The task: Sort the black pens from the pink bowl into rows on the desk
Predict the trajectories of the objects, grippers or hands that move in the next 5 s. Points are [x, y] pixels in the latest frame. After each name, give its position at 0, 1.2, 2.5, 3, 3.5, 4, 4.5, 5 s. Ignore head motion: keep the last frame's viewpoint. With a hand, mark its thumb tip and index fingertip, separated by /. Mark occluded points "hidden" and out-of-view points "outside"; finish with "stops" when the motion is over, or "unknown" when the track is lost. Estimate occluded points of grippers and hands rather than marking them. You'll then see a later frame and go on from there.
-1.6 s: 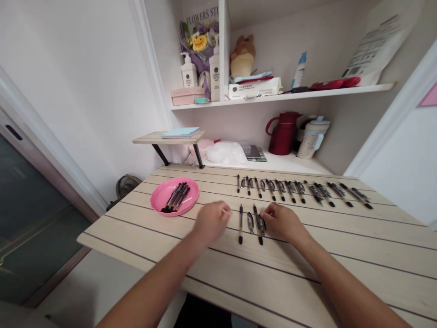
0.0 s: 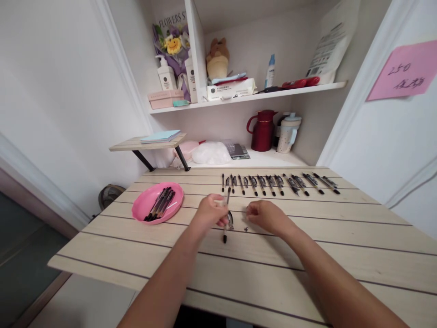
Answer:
black pen: [227, 203] [242, 212] [242, 212] [242, 211] [240, 212] [239, 211] [233, 206] [237, 210]
clear pen cap with black clip: [243, 214] [243, 214] [243, 214] [243, 214] [243, 214] [243, 214] [248, 212] [254, 186]
small silver pen tip: hidden [257, 194] [251, 199] [252, 195] [249, 199] [250, 195] [242, 189] [251, 196]
left hand: [229, 211]/[225, 201] [233, 225]/[232, 226] [237, 221]/[245, 219] [236, 219]/[244, 218] [236, 220]/[243, 218] [235, 219]/[242, 216] [230, 213]/[236, 213] [230, 220]/[238, 221]
right hand: [249, 218]/[250, 220] [259, 193]/[257, 192] [251, 194]/[252, 198] [253, 192]/[251, 194] [249, 195]/[253, 199] [251, 194]/[247, 193] [246, 201]/[251, 202] [262, 186]/[263, 185]

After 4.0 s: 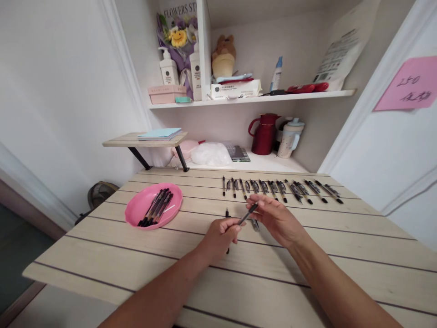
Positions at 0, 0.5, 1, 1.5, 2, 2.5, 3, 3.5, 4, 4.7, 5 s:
black pen: [244, 219] [237, 213] [241, 217] [241, 216] [238, 217] [172, 189] [156, 201] hidden hidden hidden hidden
black pen: [227, 215] [227, 215] [227, 215] [227, 215] [227, 215] [227, 215] [227, 215] [227, 215] [226, 232] [223, 227] [234, 223]
clear pen cap with black clip: [255, 223] [255, 222] [266, 195] [251, 205] [247, 207] [176, 179] hidden hidden hidden hidden hidden
small silver pen tip: [257, 203] [248, 195] [256, 203] hidden hidden hidden hidden hidden hidden hidden hidden
left hand: [240, 228]/[246, 224] [235, 221]/[240, 221] [234, 228]/[241, 229] [235, 226]/[241, 228] [233, 224]/[239, 230] [169, 198]/[171, 202] [152, 208]/[153, 210] [191, 210]/[194, 209] [226, 222]/[224, 220] [231, 221]/[234, 225] [236, 226]/[241, 230]
right hand: [258, 202]/[254, 200] [251, 208]/[255, 209] [270, 193]/[271, 192] [252, 205]/[252, 200] [248, 207]/[248, 202] [246, 209]/[245, 212] [242, 214]/[243, 216] [241, 219]/[242, 221] [236, 237]/[238, 235] [252, 204]/[249, 205] [252, 204]/[248, 203]

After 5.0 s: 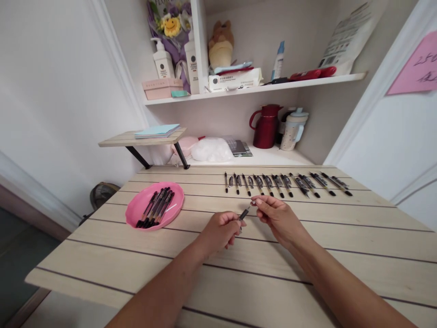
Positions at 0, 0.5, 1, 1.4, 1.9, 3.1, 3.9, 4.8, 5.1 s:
black pen: [238, 221] [239, 219] [241, 220] [241, 218] [241, 218] [230, 208] [238, 217] stops
clear pen cap with black clip: [237, 225] [237, 225] [237, 225] [237, 225] [237, 225] [237, 225] [262, 192] [249, 207] [248, 208]
small silver pen tip: [253, 202] [250, 207] [253, 208] [252, 208] [252, 208] [238, 194] [249, 205] hidden hidden
left hand: [240, 225]/[245, 228] [242, 224]/[243, 233] [245, 224]/[249, 220] [244, 224]/[251, 221] [245, 224]/[251, 220] [235, 214]/[238, 211] [240, 220]/[243, 222] [238, 221]/[244, 227] [237, 221]/[243, 226]
right hand: [256, 201]/[253, 200] [252, 204]/[251, 207] [255, 203]/[253, 209] [253, 206]/[251, 207] [252, 208]/[253, 208] [245, 210]/[244, 206] [261, 194]/[264, 185] [249, 206]/[247, 203] [247, 206]/[244, 203]

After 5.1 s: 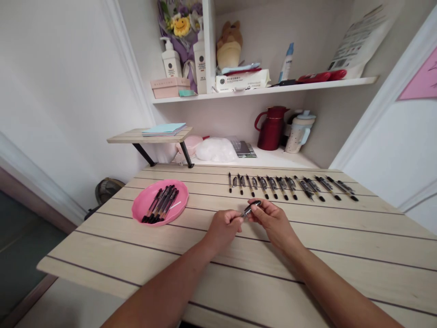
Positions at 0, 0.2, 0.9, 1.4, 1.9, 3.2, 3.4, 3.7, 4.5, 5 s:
black pen: [242, 216] [229, 201] [167, 195] hidden hidden hidden hidden hidden hidden hidden
black pen: [230, 182] [230, 182] [230, 182] [230, 182] [222, 180] [234, 202] [234, 202] [237, 204] [236, 200] [241, 204]
clear pen cap with black clip: [252, 208] [236, 191] hidden hidden hidden hidden hidden hidden hidden hidden
left hand: [241, 220]/[247, 225] [227, 208]/[231, 205] [168, 191]/[170, 192] [230, 182]/[226, 181] [224, 179]/[222, 180] [232, 208]/[234, 211] [232, 207]/[234, 211] [234, 210]/[236, 214] [235, 207]/[239, 204] [239, 208]/[245, 215]
right hand: [252, 206]/[249, 202] [252, 207]/[249, 203] [248, 213]/[245, 215] [246, 214]/[242, 217] [244, 214]/[243, 219] [256, 191]/[254, 188] [255, 193]/[252, 190] [253, 198]/[251, 195] [251, 193]/[249, 192] [254, 192]/[249, 191]

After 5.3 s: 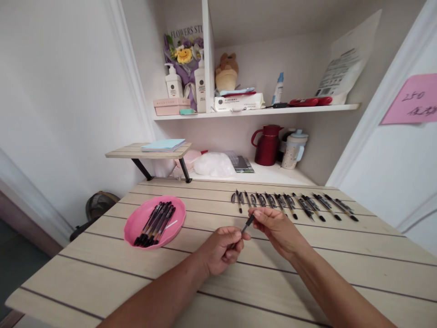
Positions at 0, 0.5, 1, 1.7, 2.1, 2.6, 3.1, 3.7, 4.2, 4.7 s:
black pen: [243, 231] [243, 226] [243, 230] [241, 230] [241, 230] [241, 228] [237, 224] [153, 214] hidden hidden
small silver pen tip: [253, 215] [255, 209] [253, 217] [252, 217] [252, 217] [254, 212] [251, 210] [161, 198] hidden hidden
left hand: [242, 233]/[248, 240] [241, 230]/[246, 237] [243, 233]/[246, 241] [243, 232]/[246, 239] [242, 233]/[245, 241] [240, 231]/[246, 238] [240, 228]/[243, 231] [154, 217]/[153, 223] [228, 206]/[227, 206] [233, 199]/[231, 199]
right hand: [254, 213]/[250, 213] [260, 210]/[251, 207] [254, 214]/[255, 218] [254, 213]/[254, 216] [252, 215]/[254, 218] [254, 215]/[249, 214] [254, 213]/[248, 210] [242, 225]/[241, 228] [242, 228]/[239, 229] [242, 224]/[240, 229]

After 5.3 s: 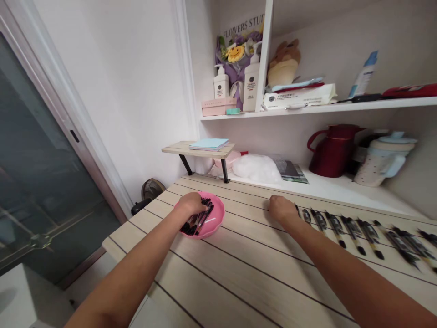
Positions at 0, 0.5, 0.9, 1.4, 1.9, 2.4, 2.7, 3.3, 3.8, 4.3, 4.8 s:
black pen: [195, 214] [250, 231] [287, 239] [284, 237] [280, 236] [226, 198] [196, 206] hidden hidden hidden hidden
black pen: [298, 210] [298, 210] [298, 210] [298, 210] [298, 210] [298, 210] [298, 210] [284, 212] [257, 225] [260, 229] [284, 242]
clear pen cap with black clip: [282, 208] [282, 210] [315, 215] [298, 222] [292, 224] [237, 190] hidden hidden hidden hidden hidden
small silver pen tip: hidden [256, 203] [301, 222] hidden hidden hidden hidden hidden hidden hidden hidden
small silver pen tip: hidden hidden hidden hidden hidden hidden hidden hidden hidden [296, 203] [308, 223]
left hand: [206, 210]/[200, 209] [256, 224]/[254, 224] [287, 243]/[287, 245] [284, 247]/[288, 243] [281, 244]/[287, 243] [225, 204]/[228, 198] [195, 208]/[196, 211] [265, 227]/[266, 226] [259, 221]/[261, 223] [265, 227]/[267, 230] [284, 248]/[292, 252]
right hand: [271, 206]/[270, 206] [278, 211]/[279, 214] [319, 213]/[311, 210] [300, 220]/[298, 222] [291, 224]/[293, 228] [283, 232]/[287, 244] [283, 236]/[289, 249] [285, 220]/[289, 226] [290, 225]/[290, 221] [299, 219]/[298, 209] [313, 223]/[311, 219]

